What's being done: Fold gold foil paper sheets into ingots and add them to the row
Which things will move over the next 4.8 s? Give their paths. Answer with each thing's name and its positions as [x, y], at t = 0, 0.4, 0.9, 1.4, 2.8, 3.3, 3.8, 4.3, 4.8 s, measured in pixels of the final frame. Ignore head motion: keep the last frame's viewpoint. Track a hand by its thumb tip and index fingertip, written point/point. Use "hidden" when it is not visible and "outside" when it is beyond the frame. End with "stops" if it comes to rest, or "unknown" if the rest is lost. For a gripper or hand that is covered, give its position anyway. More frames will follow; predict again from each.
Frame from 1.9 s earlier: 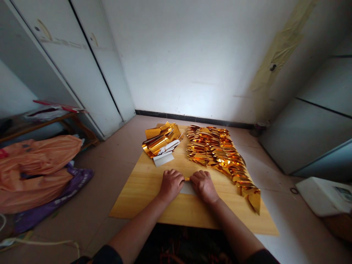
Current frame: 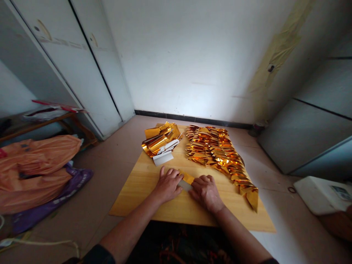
gold foil paper sheet: [186, 183] [187, 181] [188, 181] [187, 180] [185, 179] [186, 178] stops
left hand: [180, 186]/[185, 177] [180, 185]/[186, 177] [184, 185]/[186, 182] [183, 189]/[187, 181] [182, 195]/[190, 188] [186, 190]/[188, 188] [185, 187]/[186, 187] [185, 184]/[187, 183] [184, 185]/[185, 186]
right hand: [191, 189]/[194, 190] [193, 187]/[194, 186] [193, 187]/[193, 185] [193, 185]/[193, 187] [191, 180]/[193, 183] [193, 180]/[191, 183] [192, 181]/[190, 183] [190, 186]/[188, 187] [191, 187]/[188, 185]

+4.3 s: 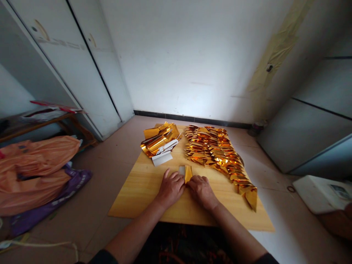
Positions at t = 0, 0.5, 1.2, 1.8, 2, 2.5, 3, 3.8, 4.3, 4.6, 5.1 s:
left hand: [184, 184]/[186, 183] [183, 185]/[185, 186] [183, 184]/[182, 184] [178, 189]/[183, 187] [177, 189]/[183, 187] [175, 192]/[182, 188] [176, 192]/[183, 186] [179, 190]/[185, 186] [179, 178]/[181, 178] stops
right hand: [189, 186]/[188, 187] [190, 187]/[188, 185] [187, 188]/[185, 186] [186, 184]/[185, 184] [186, 180]/[187, 182] [186, 178]/[187, 182] [186, 178]/[187, 181] [190, 178]/[186, 179] [185, 183]/[185, 185] [186, 188]/[184, 188] [186, 188]/[185, 188]

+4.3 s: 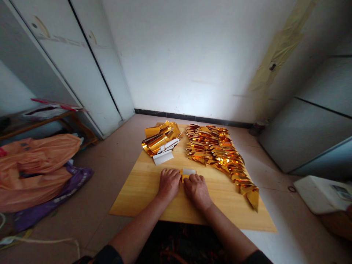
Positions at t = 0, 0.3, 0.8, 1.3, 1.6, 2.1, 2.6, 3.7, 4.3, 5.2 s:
left hand: [179, 177]/[182, 178] [180, 177]/[180, 180] [178, 177]/[180, 178] [180, 178]/[181, 180] [180, 179]/[181, 182] [183, 182]/[184, 180] [182, 181]/[185, 179] [181, 186]/[183, 183] [181, 186]/[188, 181] [183, 189]/[188, 182]
right hand: [186, 183]/[186, 184] [187, 187]/[185, 187] [187, 187]/[185, 187] [188, 186]/[186, 186] [188, 186]/[189, 189] [189, 184]/[189, 186] [194, 181]/[193, 184] [191, 177]/[192, 179] [190, 177]/[192, 179] [193, 178]/[191, 177]

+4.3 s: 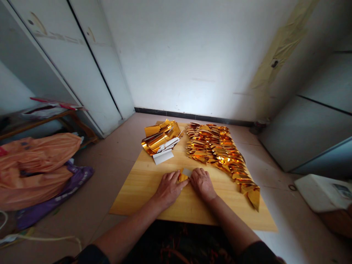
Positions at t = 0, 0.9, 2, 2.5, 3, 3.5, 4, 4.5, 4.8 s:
left hand: [181, 185]/[188, 180] [183, 187]/[189, 181] [179, 183]/[180, 182] stops
right hand: [191, 176]/[192, 178] [193, 177]/[192, 176] [186, 185]/[185, 185] [188, 183]/[183, 184] [185, 182]/[185, 184] [182, 179]/[183, 180] [185, 179]/[186, 181] [190, 178]/[186, 179] [190, 178]/[188, 181]

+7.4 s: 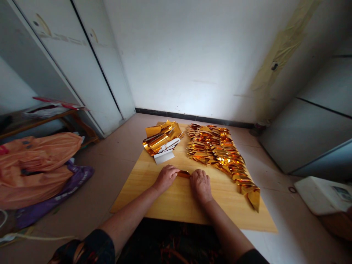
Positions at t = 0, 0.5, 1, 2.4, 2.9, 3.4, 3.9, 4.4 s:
left hand: [176, 173]/[180, 173] [175, 172]/[178, 173] [175, 172]/[179, 173] [177, 175]/[180, 174] [176, 174]/[180, 174] [177, 175]/[184, 174] [182, 178]/[186, 177] [181, 179]/[188, 176]

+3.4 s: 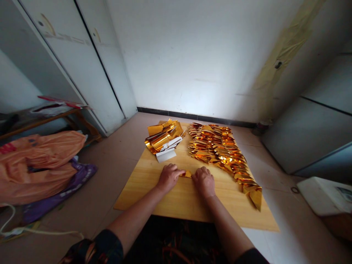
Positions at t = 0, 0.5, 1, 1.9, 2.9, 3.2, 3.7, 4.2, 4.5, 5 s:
left hand: [178, 173]/[185, 173] [183, 177]/[188, 176] [183, 177]/[189, 175] [174, 175]/[180, 179] [179, 178]/[179, 180] [181, 175]/[181, 177] [185, 174]/[182, 176] [185, 174]/[183, 178] [185, 174]/[184, 177] [184, 171]/[184, 175]
right hand: [195, 174]/[197, 176] [198, 175]/[197, 177] [192, 174]/[189, 174] [183, 175]/[190, 171] [198, 175]/[193, 174] [196, 173]/[193, 175] [194, 173]/[192, 175] [192, 173]/[192, 175] stops

